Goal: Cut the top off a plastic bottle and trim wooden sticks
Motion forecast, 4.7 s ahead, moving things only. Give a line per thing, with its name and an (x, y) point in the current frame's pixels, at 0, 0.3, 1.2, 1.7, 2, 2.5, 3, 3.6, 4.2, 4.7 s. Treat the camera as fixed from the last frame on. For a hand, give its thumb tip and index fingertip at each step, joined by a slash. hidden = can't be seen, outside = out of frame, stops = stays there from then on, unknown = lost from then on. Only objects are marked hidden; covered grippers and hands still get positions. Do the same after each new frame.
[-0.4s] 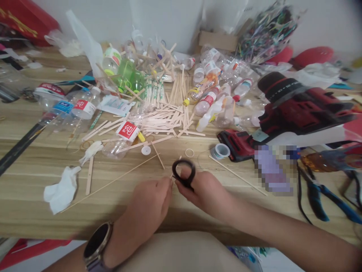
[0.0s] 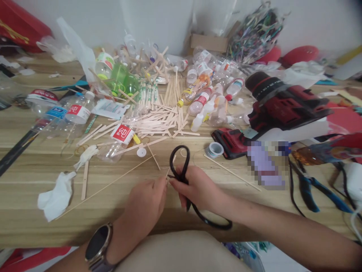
black scissors: (187, 189) (187, 187) (189, 190) (188, 190) (188, 183) (183, 189) (187, 178) (186, 178) (186, 183) (184, 192)
flat wooden craft stick: (167, 175) (167, 172) (169, 171) (170, 169) (170, 169) (168, 167) (170, 168) (171, 169) (176, 172) hidden
left hand: (160, 183)/(165, 189) (161, 181)/(164, 187) (159, 183)/(165, 186) (162, 180)/(166, 183) (163, 177)/(167, 180) (167, 171)/(172, 183) (167, 176)/(170, 191) (167, 178)/(169, 191) (171, 183)/(173, 192) unknown
right hand: (172, 181)/(172, 190) (171, 178)/(173, 188) (170, 177)/(176, 186) (168, 176)/(176, 184) (173, 172)/(178, 185) (184, 178)/(184, 179) (174, 178)/(184, 185) (177, 178)/(182, 180) (184, 177)/(186, 186) (183, 180)/(186, 190)

